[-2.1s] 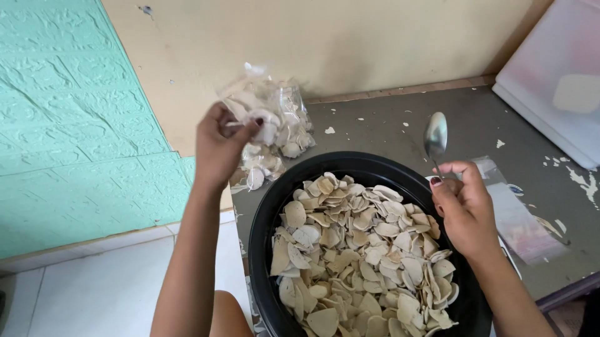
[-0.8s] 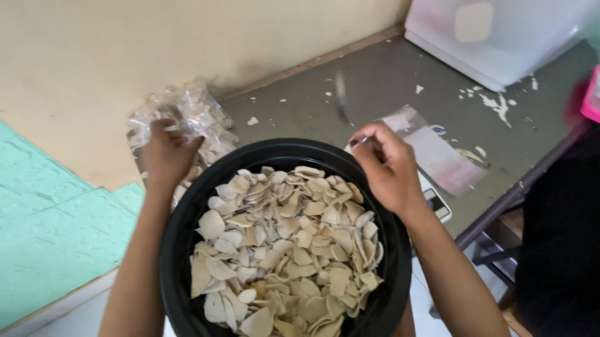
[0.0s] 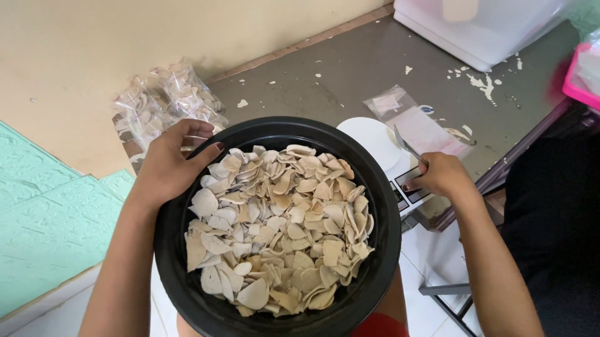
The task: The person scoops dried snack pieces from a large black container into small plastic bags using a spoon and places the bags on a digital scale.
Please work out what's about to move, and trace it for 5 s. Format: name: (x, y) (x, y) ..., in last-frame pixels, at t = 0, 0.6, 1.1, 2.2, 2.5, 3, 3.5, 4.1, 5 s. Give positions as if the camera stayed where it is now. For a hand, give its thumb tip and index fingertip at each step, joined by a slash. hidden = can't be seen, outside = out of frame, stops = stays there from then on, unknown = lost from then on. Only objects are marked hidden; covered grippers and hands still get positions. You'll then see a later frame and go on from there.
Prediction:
metal spoon: (411, 151) (410, 149) (447, 128) (478, 107) (408, 91) (283, 123) (302, 126) (299, 129) (299, 130)
small clear zip bag: hidden hidden (424, 132) (452, 116) (347, 90) (263, 142) (276, 136) (267, 150) (274, 146)
large black bowl of snack pieces: (277, 227) (277, 227) (278, 222) (280, 216) (283, 211) (288, 206) stops
left hand: (219, 146)/(209, 131) (221, 153)/(214, 135) (224, 153)/(218, 133) (225, 151)/(221, 128) (239, 117)/(228, 97) (263, 145)/(268, 103) (275, 146)/(277, 105) (266, 140)/(278, 96) (286, 151)/(292, 133)
right hand: (408, 188)/(424, 178) (407, 184)/(426, 177) (436, 145)/(443, 146) (485, 120)/(489, 117) (389, 99)/(394, 83) (296, 133)/(286, 111) (311, 130)/(312, 128) (310, 129)/(312, 131) (310, 137)/(297, 129)

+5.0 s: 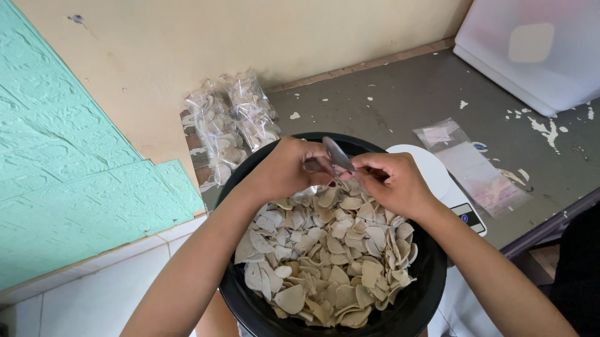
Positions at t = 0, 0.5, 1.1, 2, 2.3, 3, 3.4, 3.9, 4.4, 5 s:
metal spoon: (349, 166) (343, 175) (355, 167) (379, 160) (376, 156) (343, 204) (351, 189) (348, 208) (344, 194) (346, 190)
small clear zip bag: (322, 178) (340, 178) (341, 169) (348, 160) (343, 158) (330, 180) (330, 169) (321, 152) (320, 163) (321, 168)
left hand: (333, 185)/(342, 169) (351, 206)/(354, 162) (325, 194)/(335, 150) (312, 174)/(321, 145) (304, 137)/(310, 135) (328, 204)/(344, 167) (320, 190)/(334, 161) (312, 162)/(316, 125) (311, 172)/(319, 146) (308, 170)/(327, 154)
right hand: (358, 174)/(347, 165) (347, 179)/(342, 161) (346, 182)/(352, 146) (362, 167)/(375, 134) (362, 164)/(376, 130) (347, 195)/(332, 171) (349, 180)/(344, 164) (351, 191)/(364, 194) (355, 191)/(359, 187) (357, 189)/(362, 184)

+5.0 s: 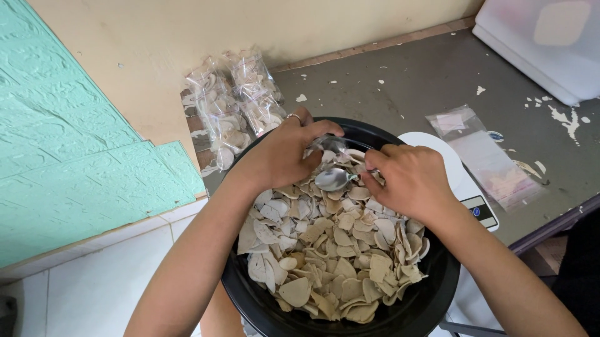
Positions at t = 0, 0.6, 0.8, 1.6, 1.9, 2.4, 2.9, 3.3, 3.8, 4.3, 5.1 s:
metal spoon: (354, 176) (361, 165) (359, 150) (347, 160) (347, 157) (372, 149) (366, 150) (365, 155) (355, 171) (345, 182) (344, 185)
small clear zip bag: (330, 152) (320, 132) (319, 119) (299, 106) (303, 102) (312, 103) (332, 126) (341, 139) (343, 143) stops
left hand: (317, 153)/(338, 138) (326, 141)/(312, 134) (330, 131)/(313, 131) (278, 111)/(303, 99) (272, 101)/(305, 105) (294, 114)/(296, 106) (300, 122)/(321, 113) (308, 137)/(326, 128) (310, 139)/(326, 130) (317, 140)/(330, 131) (314, 147)/(330, 133)
right hand: (367, 175)/(372, 170) (375, 166)/(381, 164) (381, 158)/(382, 157) (378, 165)/(361, 161) (378, 163)/(367, 156) (410, 126)/(405, 121) (408, 124)/(391, 125) (408, 126)/(393, 126) (389, 139)/(371, 135) (379, 154)/(360, 146) (376, 158)/(361, 150)

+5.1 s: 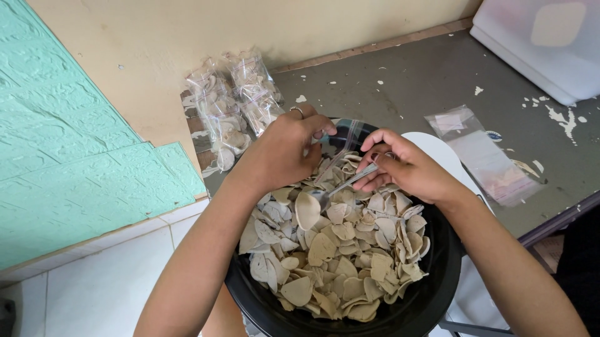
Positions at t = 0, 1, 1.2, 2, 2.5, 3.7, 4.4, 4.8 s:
metal spoon: (345, 184) (385, 146) (382, 146) (373, 150) (404, 144) (372, 172) stops
small clear zip bag: (339, 144) (330, 160) (330, 160) (340, 168) (339, 154) (337, 142) (339, 164) (339, 163)
left hand: (314, 146)/(330, 132) (315, 160)/(330, 148) (317, 159)/(333, 148) (336, 152)/(336, 148) (321, 136)/(327, 138) (313, 130)/(313, 126) (318, 142)/(325, 148) (318, 146)/(327, 147)
right hand: (376, 157)/(361, 149) (426, 112)/(418, 113) (420, 109)/(410, 119) (407, 128)/(386, 141) (485, 106)/(444, 123) (391, 129)/(378, 140) (395, 129)/(386, 127) (398, 123)/(386, 131)

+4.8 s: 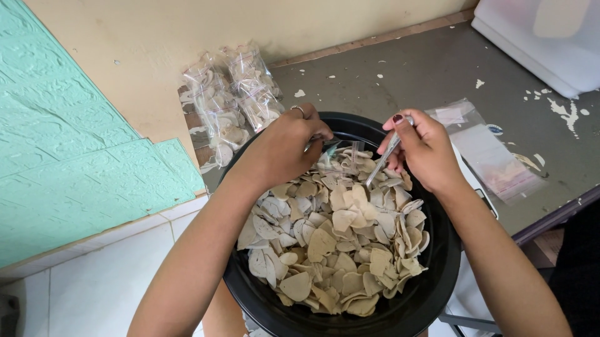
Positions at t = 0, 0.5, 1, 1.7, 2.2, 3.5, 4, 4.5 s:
metal spoon: (377, 169) (377, 170) (393, 160) (388, 145) (387, 149) (378, 179) (358, 177) (361, 183)
small clear zip bag: (339, 159) (340, 159) (337, 161) (337, 161) (336, 161) (335, 135) stops
left hand: (318, 142)/(326, 142) (318, 144)/(326, 142) (320, 150)/(328, 145) (318, 148)/(328, 144) (318, 146)/(329, 143) (316, 130)/(320, 115) (323, 138)/(331, 133) (323, 142)/(330, 134)
right hand: (399, 118)/(387, 126) (396, 118)/(385, 128) (436, 102)/(421, 115) (449, 95)/(431, 112) (456, 95)/(435, 116) (416, 114)/(400, 135) (388, 131)/(371, 148) (384, 133)/(372, 153)

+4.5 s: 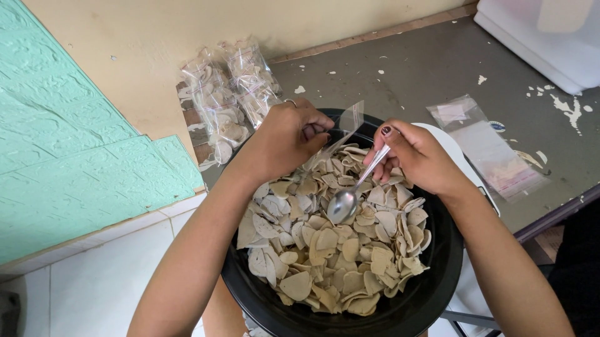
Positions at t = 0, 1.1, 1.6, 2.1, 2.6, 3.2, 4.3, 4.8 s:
metal spoon: (362, 180) (360, 190) (358, 188) (336, 187) (338, 192) (366, 183) (392, 154) (369, 178)
small clear zip bag: (337, 134) (339, 136) (340, 136) (340, 136) (341, 135) (345, 153) (341, 161) (338, 136)
left hand: (323, 137)/(331, 130) (322, 141)/(333, 128) (323, 141)/(332, 129) (323, 141)/(334, 129) (321, 140)/(333, 129) (316, 147)/(337, 143) (320, 149)/(339, 144) (307, 131)/(323, 123)
right hand: (386, 129)/(373, 149) (379, 138)/(368, 158) (380, 138)/(371, 157) (372, 152)/(359, 169) (371, 152)/(354, 158) (398, 123)/(387, 118) (455, 95)/(432, 106) (409, 113)/(387, 136)

